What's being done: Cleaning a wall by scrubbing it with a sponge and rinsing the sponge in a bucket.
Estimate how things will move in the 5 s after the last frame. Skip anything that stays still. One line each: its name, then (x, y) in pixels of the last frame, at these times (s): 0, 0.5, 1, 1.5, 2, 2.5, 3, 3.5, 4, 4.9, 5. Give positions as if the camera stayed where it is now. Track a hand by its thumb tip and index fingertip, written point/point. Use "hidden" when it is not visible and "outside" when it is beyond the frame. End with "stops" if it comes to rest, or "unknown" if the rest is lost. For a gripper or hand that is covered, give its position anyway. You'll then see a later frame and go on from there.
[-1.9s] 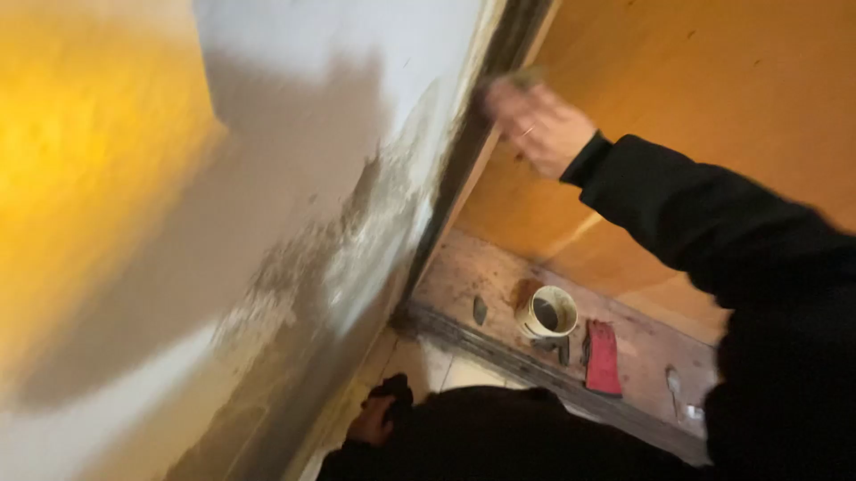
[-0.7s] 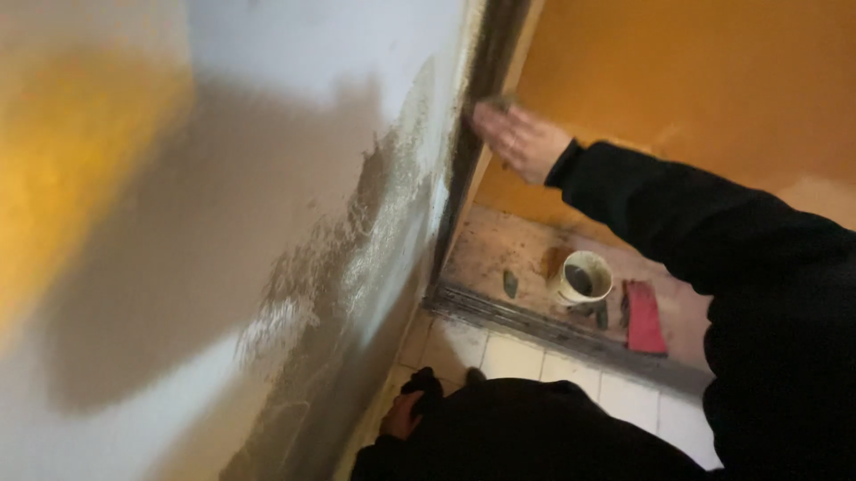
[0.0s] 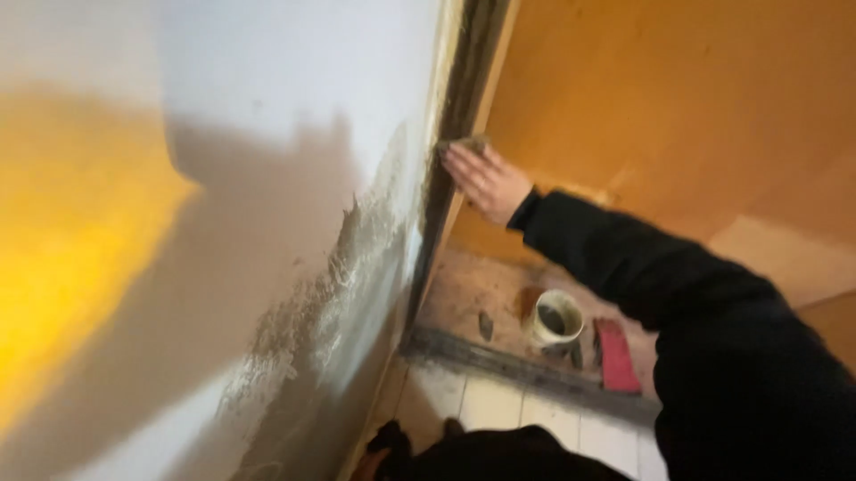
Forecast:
worn yellow and dark green sponge: (464, 148) (453, 190) (441, 198) (438, 204) (445, 179) (430, 186) (430, 173) (440, 135) (431, 128) (381, 255) (384, 248)
black cloth rag: (391, 442) (388, 435) (397, 440) (389, 433) (399, 438) (403, 441) (410, 445) (412, 460) (404, 458) (401, 478) outside
left hand: (395, 456)/(396, 437) (385, 462)/(391, 430) (399, 467)/(403, 434) (394, 462)/(396, 431) (405, 463)/(407, 433) (412, 468)/(413, 434) (418, 471)/(416, 437) outside/(418, 452) outside/(413, 449) outside/(413, 465) outside/(409, 472)
right hand: (466, 192)/(445, 164) (457, 223)/(436, 203) (453, 236)/(431, 211) (445, 237)/(425, 215) (456, 225)/(436, 200) (446, 232)/(420, 204) (448, 204)/(426, 196) (447, 184)/(428, 164) (428, 178)/(407, 148) (400, 271)/(373, 253) (402, 271)/(377, 251)

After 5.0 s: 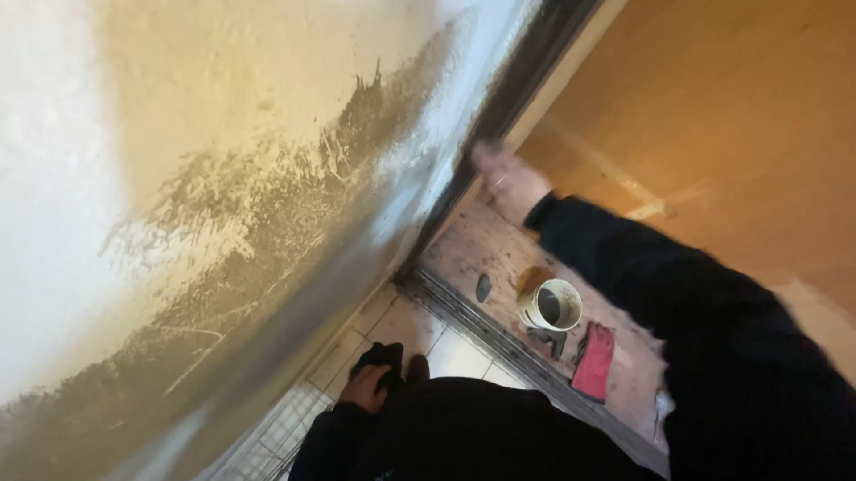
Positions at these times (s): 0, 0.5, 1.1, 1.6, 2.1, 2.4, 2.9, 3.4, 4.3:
worn yellow and dark green sponge: (487, 151) (553, 49) (488, 152) (554, 102) (516, 132) (578, 81) (494, 169) (551, 261) (617, 273)
black cloth rag: (381, 363) (384, 374) (372, 358) (369, 374) (377, 367) (375, 365) (381, 370) (493, 93) (398, 281)
left hand: (388, 384)/(393, 358) (387, 396)/(390, 367) (378, 384)/(380, 353) (373, 397)/(377, 367) (383, 395)/(386, 365) (374, 382)/(376, 359) (397, 377)/(386, 380) (497, 152)/(510, 113) (426, 286)/(421, 268)
right hand: (491, 186)/(478, 151) (518, 104)/(519, 71) (489, 182)/(476, 152) (523, 154)/(520, 122) (513, 182)/(506, 142) (530, 135)/(532, 101) (490, 207)/(487, 165) (542, 274)/(552, 251) (643, 273)/(638, 272)

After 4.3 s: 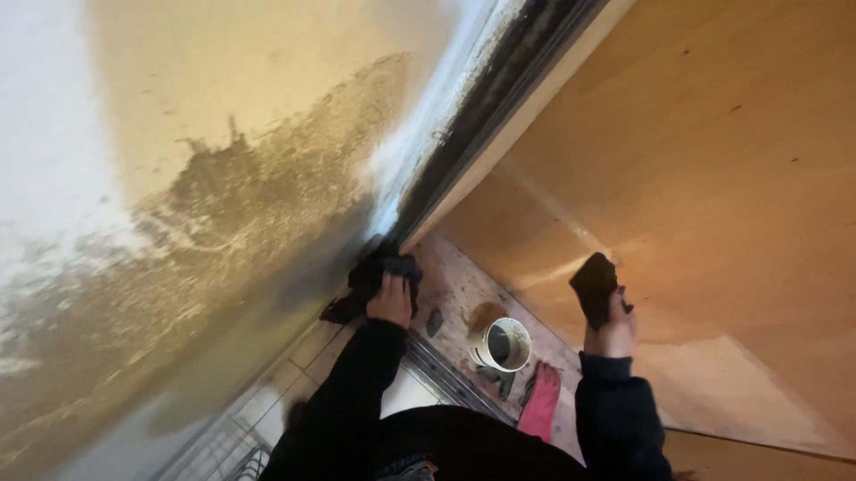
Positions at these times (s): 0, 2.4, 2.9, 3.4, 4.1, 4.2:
worn yellow and dark green sponge: (594, 286) (539, 343) (549, 338) (573, 300) (509, 248) (488, 223)
black cloth rag: (379, 277) hidden (422, 375) (411, 379) (394, 372) (375, 380)
right hand: (619, 288)/(614, 287) (537, 349)/(537, 349) (543, 349)/(546, 338) (594, 316)/(582, 311) (522, 250)/(530, 251) (504, 227)/(507, 212)

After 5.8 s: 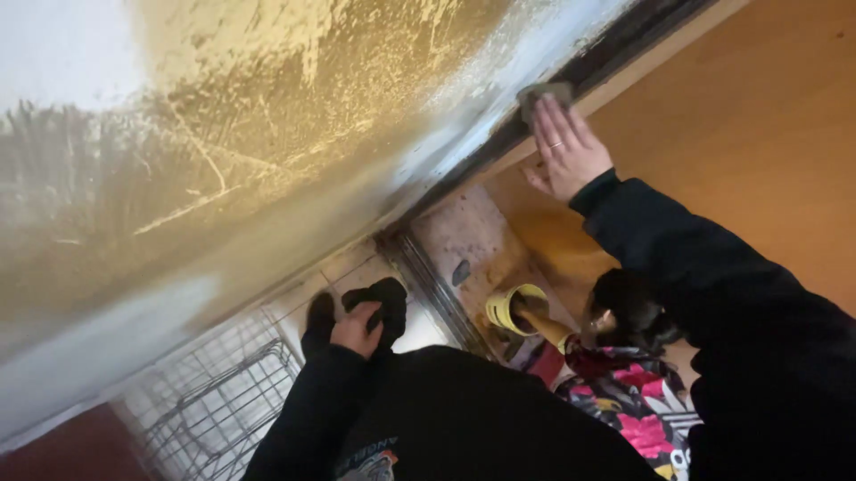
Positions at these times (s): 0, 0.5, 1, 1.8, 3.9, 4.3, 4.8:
worn yellow and dark green sponge: (546, 103) (634, 69) (588, 108) (709, 85) (720, 71) (740, 46) (686, 120)
black cloth rag: (379, 307) (384, 301) (415, 298) (410, 284) (387, 276) (399, 270) (409, 261)
left hand: (382, 326)/(382, 305) (386, 316)/(391, 297) (417, 308)/(421, 287) (410, 294)/(418, 274) (384, 291)/(391, 272) (394, 285)/(402, 266) (407, 274)/(417, 254)
right hand: (531, 162)/(542, 97) (575, 139)/(605, 86) (580, 156)/(589, 101) (623, 140)/(669, 87) (620, 112)/(686, 61) (628, 107)/(704, 44) (618, 174)/(694, 107)

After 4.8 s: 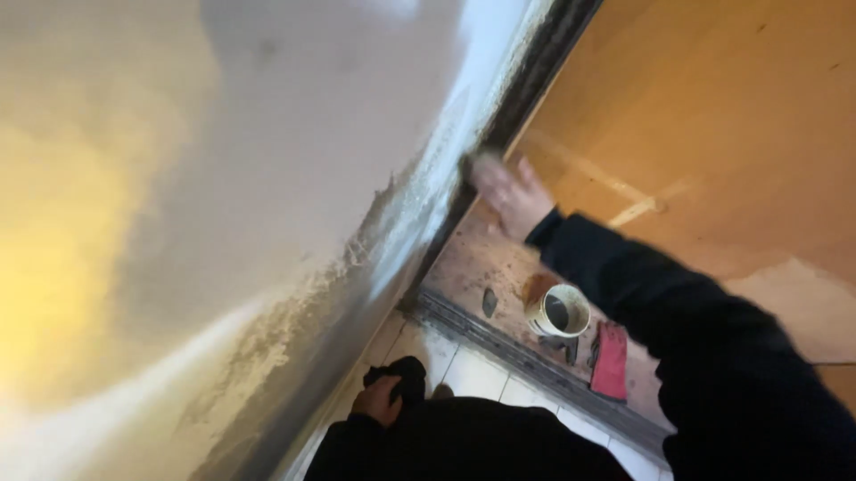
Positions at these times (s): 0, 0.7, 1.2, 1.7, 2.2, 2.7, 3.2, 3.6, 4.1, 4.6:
worn yellow and dark green sponge: (479, 166) (511, 123) (446, 173) (443, 157) (430, 215) (436, 164) (445, 164) (439, 200) (453, 159) (455, 155)
black cloth rag: (400, 381) (403, 372) (405, 367) (404, 382) (408, 385) (408, 387) (413, 383) (410, 387) (407, 382) (410, 356)
left hand: (404, 394)/(403, 371) (406, 385)/(405, 365) (409, 382)/(403, 363) (409, 394)/(401, 376) (412, 397)/(405, 380) (416, 399)/(408, 380) (418, 393)/(412, 376) (415, 394)/(409, 376) (411, 393)/(407, 373) (415, 374)/(410, 353)
right hand: (472, 222)/(474, 157) (484, 183)/(495, 133) (453, 217)/(439, 174) (443, 208)/(434, 165) (436, 244)/(425, 214) (436, 229)/(425, 179) (452, 216)/(446, 173) (440, 235)/(432, 194) (447, 218)/(436, 175) (474, 195)/(450, 157)

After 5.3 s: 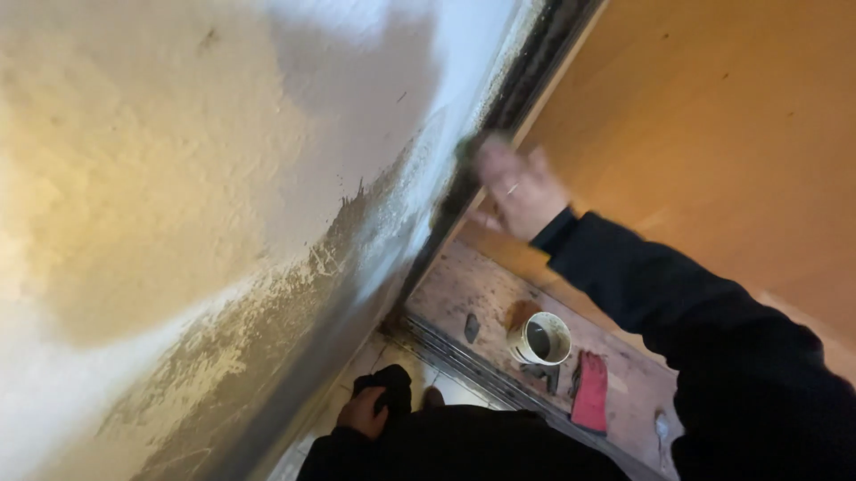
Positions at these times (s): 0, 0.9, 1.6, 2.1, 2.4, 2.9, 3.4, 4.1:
worn yellow and dark green sponge: (481, 151) (483, 261) (337, 274) (292, 229) (307, 232) (297, 250) (305, 258) (324, 268)
black cloth rag: (387, 390) (465, 335) (435, 367) (449, 386) (447, 379) (459, 384) (449, 387) (464, 397)
left hand: (394, 405)/(390, 384) (492, 338)/(469, 283) (371, 284)/(355, 295) (331, 252)/(298, 238) (305, 271)/(297, 234) (315, 259)/(300, 232) (332, 280)/(313, 248) (344, 271)/(343, 240)
right hand: (466, 221)/(468, 166) (512, 260)/(497, 255) (452, 349)/(450, 338) (453, 372)/(451, 372) (458, 366)/(453, 363) (458, 376)/(455, 376) (446, 378)/(433, 365) (465, 384)/(460, 383)

